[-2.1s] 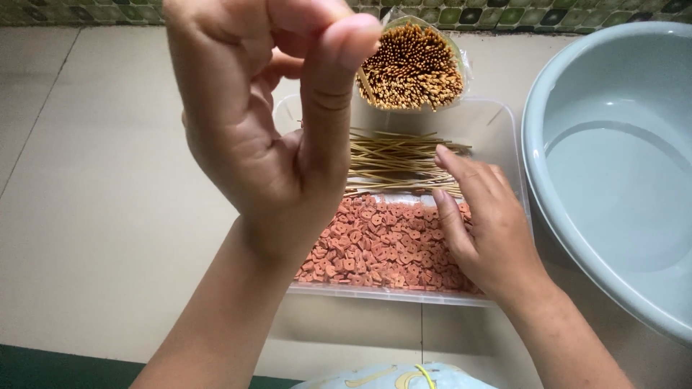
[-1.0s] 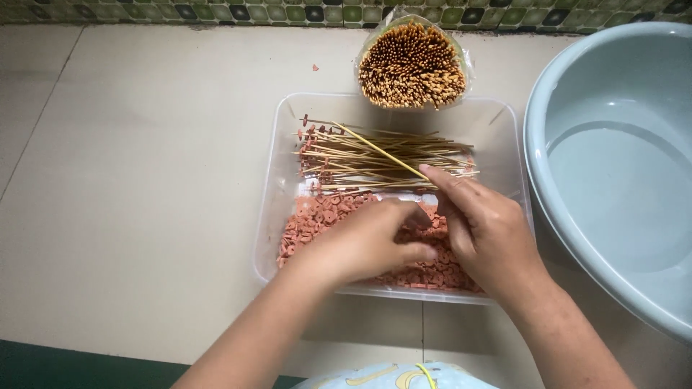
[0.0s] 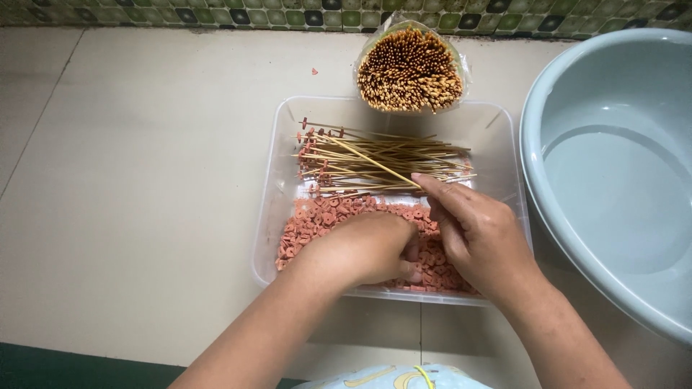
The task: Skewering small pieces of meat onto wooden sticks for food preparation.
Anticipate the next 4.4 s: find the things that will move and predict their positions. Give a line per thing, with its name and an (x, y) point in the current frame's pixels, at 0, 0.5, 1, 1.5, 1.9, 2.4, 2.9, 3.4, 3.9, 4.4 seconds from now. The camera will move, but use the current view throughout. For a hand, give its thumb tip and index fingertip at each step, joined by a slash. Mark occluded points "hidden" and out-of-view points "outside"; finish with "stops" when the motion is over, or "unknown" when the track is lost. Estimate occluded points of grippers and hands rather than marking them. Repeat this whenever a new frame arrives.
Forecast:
left hand: (409, 280)/(401, 269) (403, 275)/(412, 273) (420, 276)/(425, 264) (419, 279)/(424, 271) (409, 202)/(412, 191) (343, 141)/(352, 131) (324, 134)/(319, 124) (325, 132)/(321, 123) (327, 134)/(320, 123) (338, 138)/(329, 114)
right hand: (441, 214)/(417, 174) (440, 216)/(415, 178) (447, 226)/(417, 177) (446, 217)/(420, 176) (444, 201)/(434, 188) (442, 211)/(420, 179) (439, 222)/(417, 188) stops

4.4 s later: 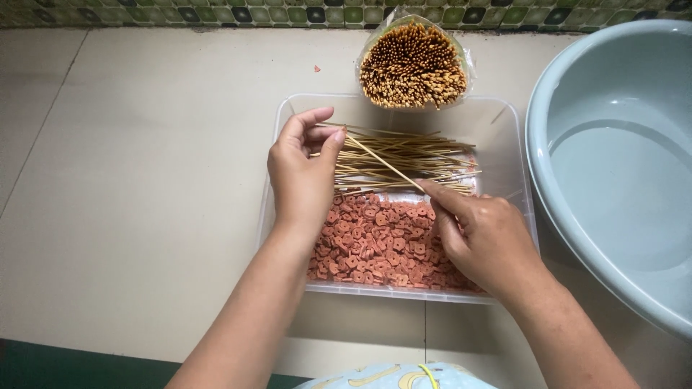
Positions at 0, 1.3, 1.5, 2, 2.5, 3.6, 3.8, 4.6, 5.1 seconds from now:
left hand: (340, 136)/(331, 112) (346, 147)/(343, 124) (344, 148)/(343, 120) (345, 149)/(345, 125) (346, 146)/(335, 112) (349, 139)/(355, 142) (344, 143)/(354, 141) (382, 90)/(382, 85) (378, 67)/(378, 59)
right hand: (450, 217)/(423, 184) (446, 213)/(425, 183) (449, 215)/(425, 181) (442, 203)/(434, 183) (454, 208)/(429, 198) (453, 183)/(454, 151) (453, 185)/(451, 154) (447, 189)/(444, 165) (448, 190)/(444, 164)

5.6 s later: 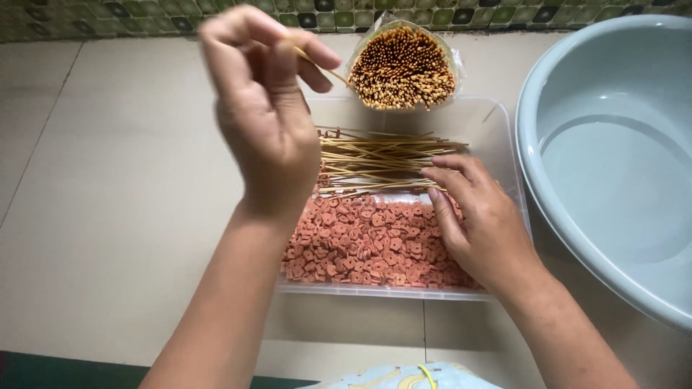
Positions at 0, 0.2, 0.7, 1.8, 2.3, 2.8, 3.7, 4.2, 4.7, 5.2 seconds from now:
wooden skewer: (328, 69) (288, 91) (385, 160) (390, 169) (390, 169) (391, 167) stops
small pink meat slice: hidden hidden hidden hidden hidden (430, 241) (337, 125) (337, 136) stops
left hand: (288, 31)/(289, 22) (217, 37)/(218, 28) (320, 132)/(332, 116) (431, 276)/(427, 268) (429, 270)/(425, 268) (422, 240)/(426, 235) (334, 131)/(336, 126) (334, 141)/(334, 138) (334, 136)/(332, 134) (336, 139)/(336, 131)
right hand: (438, 192)/(430, 169) (436, 193)/(428, 166) (440, 206)/(420, 171) (448, 207)/(426, 177) (447, 208)/(425, 178) (447, 207)/(428, 176) (450, 211)/(416, 169) (452, 215)/(414, 172) (456, 213)/(412, 173) (458, 218)/(414, 172)

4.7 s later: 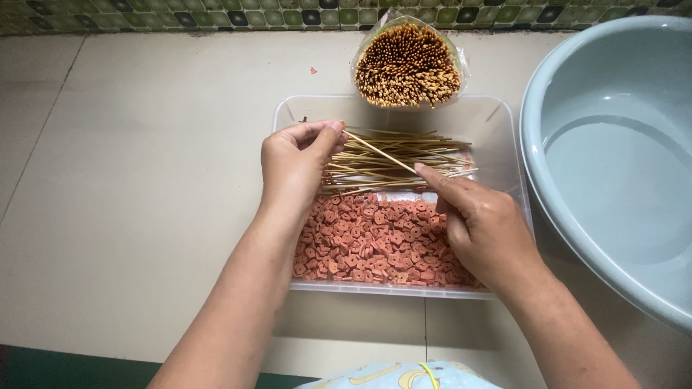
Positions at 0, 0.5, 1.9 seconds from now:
left hand: (339, 129)/(337, 126) (341, 132)/(341, 123) (378, 147)/(386, 143)
right hand: (461, 210)/(417, 168) (463, 216)/(419, 167) (451, 197)/(433, 160)

